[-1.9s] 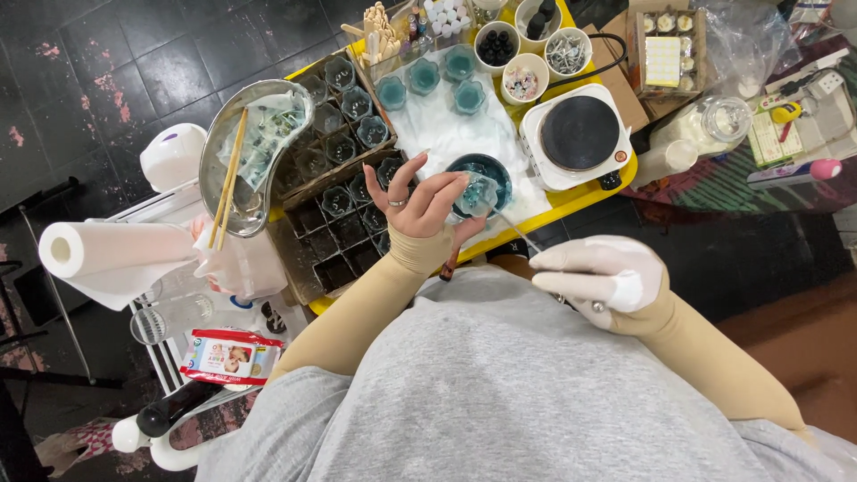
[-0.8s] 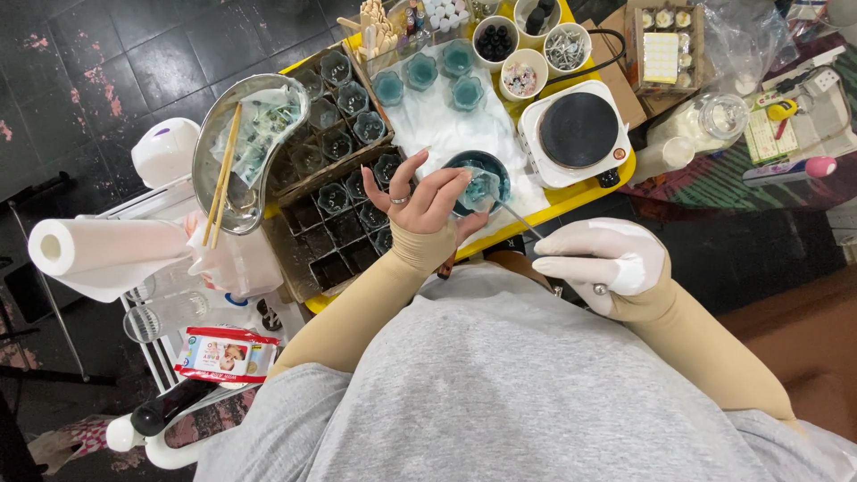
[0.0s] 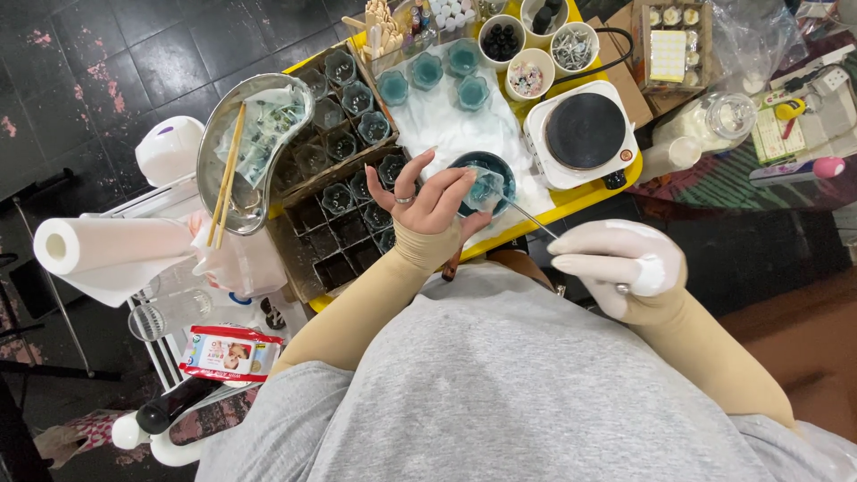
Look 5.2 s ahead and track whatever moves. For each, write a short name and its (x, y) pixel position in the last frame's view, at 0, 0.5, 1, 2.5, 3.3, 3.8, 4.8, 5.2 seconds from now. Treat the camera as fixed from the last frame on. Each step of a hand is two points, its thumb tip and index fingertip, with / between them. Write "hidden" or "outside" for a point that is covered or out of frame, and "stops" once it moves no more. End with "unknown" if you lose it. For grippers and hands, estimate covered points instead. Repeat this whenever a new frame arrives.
clear faceted glass cup with teal wax residue: (483, 190) (483, 190) (484, 191) (492, 185) (504, 184) (507, 183) (501, 195) (496, 196)
long thin metal stirring spoon: (542, 228) (545, 236) (551, 239) (550, 199) (588, 154) (584, 157) (543, 99) (543, 94)
left hand: (492, 214)/(472, 178) (493, 209)/(470, 179) (495, 210)/(472, 182) (506, 200)/(481, 185) (516, 209)/(492, 171) (515, 211)/(496, 170) (488, 226)/(514, 175) (484, 230)/(512, 175)
right hand: (573, 263)/(557, 261) (573, 273)/(558, 273) (578, 267)/(571, 268) (588, 222)/(571, 218) (628, 137)/(617, 144) (625, 142)/(612, 150) (552, 32)/(578, 22) (572, 22)/(595, 4)

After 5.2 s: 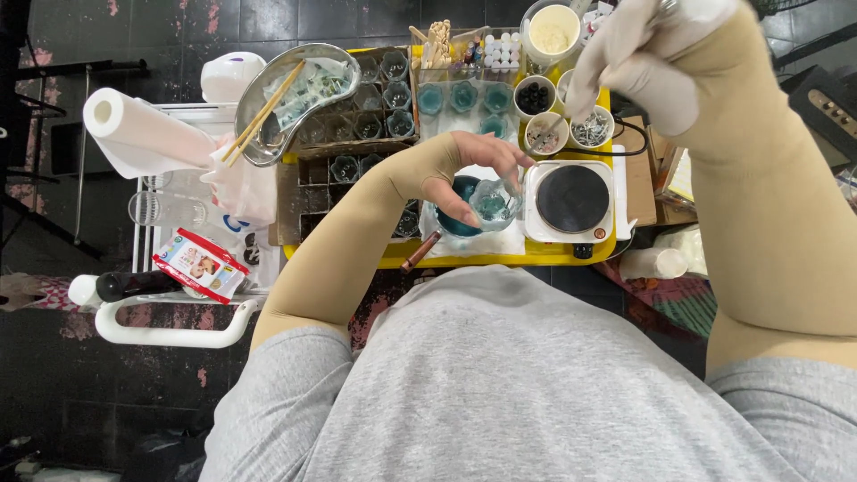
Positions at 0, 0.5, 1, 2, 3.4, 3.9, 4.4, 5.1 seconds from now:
clear faceted glass cup with teal wax residue: (493, 204) (494, 198) (502, 176) (489, 180) stops
long thin metal stirring spoon: (558, 120) (561, 129) (524, 228) (518, 242) (534, 250) (524, 238) (538, 246) (524, 237)
left hand: (470, 229)/(513, 191) (470, 224)/(508, 184) (495, 200)/(504, 158) (494, 209)/(483, 168) (494, 213)/(484, 174) stops
right hand: (602, 69)/(626, 61) (599, 88)/(620, 71) (566, 298)/(554, 281) (550, 324)/(537, 306) (558, 313)/(566, 301) (559, 307)/(551, 286) (574, 316)/(569, 298) (558, 301)/(550, 283)

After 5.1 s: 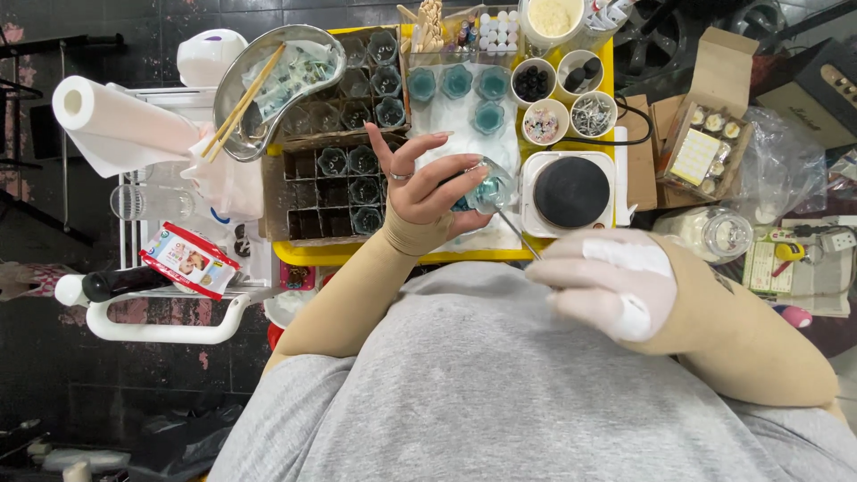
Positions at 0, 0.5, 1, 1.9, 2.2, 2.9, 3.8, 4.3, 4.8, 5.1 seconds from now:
clear faceted glass cup with teal wax residue: (489, 187) (488, 189) (491, 191) (481, 196) (475, 196) hidden hidden (452, 196) (339, 188) (340, 190)
long thin metal stirring spoon: (529, 246) (551, 258) (534, 248) (551, 240) (538, 204) (522, 198) (518, 197) stops
left hand: (494, 214)/(483, 177) (494, 214)/(482, 178) (498, 214)/(485, 179) (491, 209)/(471, 184) (481, 216)/(469, 182) (442, 232)/(451, 194) (433, 204)/(463, 175) (451, 221)/(453, 182) (360, 201)/(332, 178) (355, 202)/(333, 193)
right hand: (564, 313)/(557, 296) (590, 311)/(601, 310) (583, 308)/(567, 297) (581, 289)/(617, 298) (586, 204)/(598, 200) (549, 193)/(554, 190) (549, 200)/(550, 194) (541, 198)/(541, 193) (539, 187)/(541, 184) (543, 190)/(543, 185)

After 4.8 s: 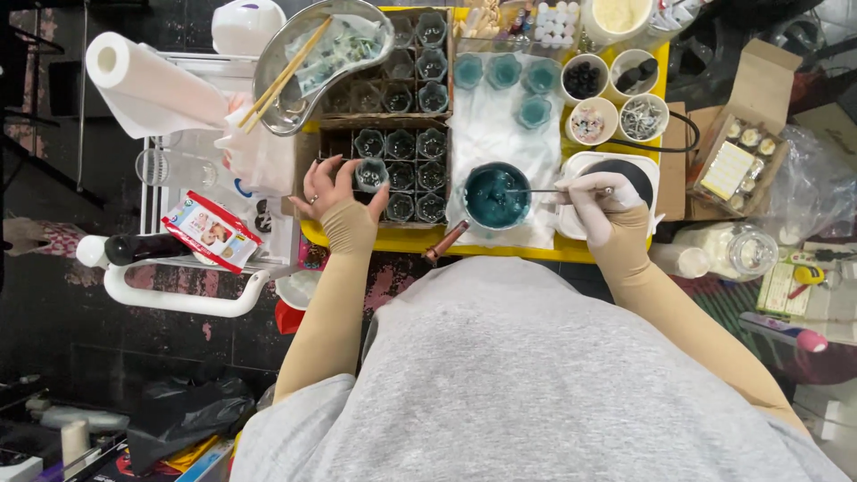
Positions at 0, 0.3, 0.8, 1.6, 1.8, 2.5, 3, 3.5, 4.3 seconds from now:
long thin metal stirring spoon: (549, 190) (553, 193) (564, 201) (574, 205) (575, 204) (576, 207) (575, 213) (578, 221) (568, 225)
faceted glass cup of teal wax: (533, 111) (533, 111) (533, 111) (533, 111) (533, 111) (533, 111) (533, 111) (535, 113) (638, 178)
left hand: (388, 190)/(363, 165) (382, 190)/(362, 179) (437, 190)/(403, 126) (464, 193)/(449, 85) (457, 198)/(454, 79) (446, 218)/(469, 179) (528, 149)/(516, 104) (528, 138)/(518, 104) (603, 197)/(637, 166)
right hand: (574, 191)/(577, 187) (578, 193)/(579, 189) (607, 202)/(608, 200) (609, 210)/(610, 208) (611, 209)/(611, 207) (615, 211)/(614, 209) (608, 227)/(607, 223) (609, 237)/(606, 235) (588, 255)/(591, 252)

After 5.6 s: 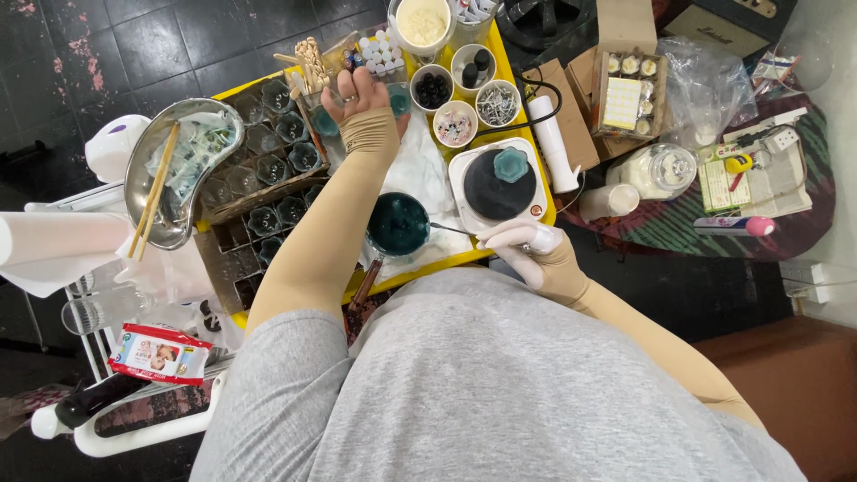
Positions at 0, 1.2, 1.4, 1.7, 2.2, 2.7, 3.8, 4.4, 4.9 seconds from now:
long thin metal stirring spoon: (467, 233) (474, 232) (477, 232) (476, 233) (478, 232) (481, 232) (512, 229) (653, 226) (654, 222)
faceted glass cup of teal wax: (398, 100) (483, 180) (481, 179) (491, 185) stops
faceted glass cup of teal wax: (362, 107) (362, 107) (362, 107) (362, 107) (362, 107) (373, 107) (402, 130) (503, 197) (513, 198)
left hand: (405, 121)/(377, 93) (479, 208)/(477, 174) (479, 208)/(474, 172) (488, 218)/(470, 176) (415, 148)/(392, 120) (389, 124)/(354, 108) (413, 154)/(389, 123) (504, 219)/(503, 188) (511, 233)/(506, 182)
right hand: (498, 249)/(493, 247) (503, 247)/(499, 245) (506, 247)/(502, 245) (505, 246)/(500, 245) (508, 243)/(501, 243) (509, 244)/(503, 243) (542, 237)/(539, 239) (719, 240)/(730, 242) (716, 231)/(723, 229)

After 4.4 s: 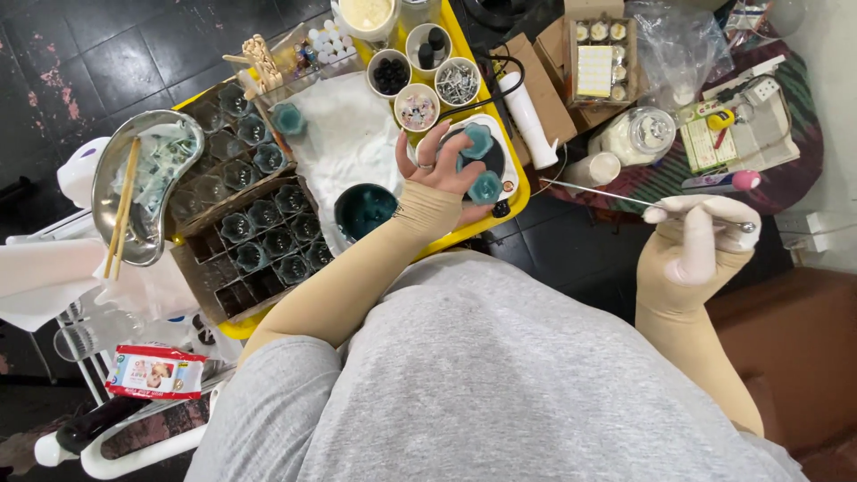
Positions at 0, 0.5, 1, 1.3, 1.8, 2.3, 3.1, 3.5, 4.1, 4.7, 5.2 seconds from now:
long thin metal stirring spoon: (635, 201) (636, 197) (574, 211) (552, 206) (548, 198) (487, 179) (520, 156) (522, 203) (521, 198) (520, 209) (524, 207)
faceted glass cup of teal wax: (485, 187) (496, 187) (511, 194) stops
left hand: (487, 210)/(482, 178) (496, 223)/(484, 171) (481, 221)/(461, 165) (478, 225)/(460, 172) (445, 236)/(419, 195) (441, 249)/(420, 214) (439, 255)/(421, 219) (443, 255)/(425, 218) (447, 260)/(428, 221) (443, 255)/(426, 221) (436, 256)/(422, 227)
right hand: (702, 209)/(713, 210) (698, 200)/(705, 197) (590, 202)/(589, 199) (540, 209)/(536, 203) (567, 195)/(566, 196) (497, 172)/(491, 167) (526, 148)/(525, 148) (533, 198)/(530, 195) (536, 192)/(533, 191) (525, 211)/(518, 209) (526, 210)/(517, 211)

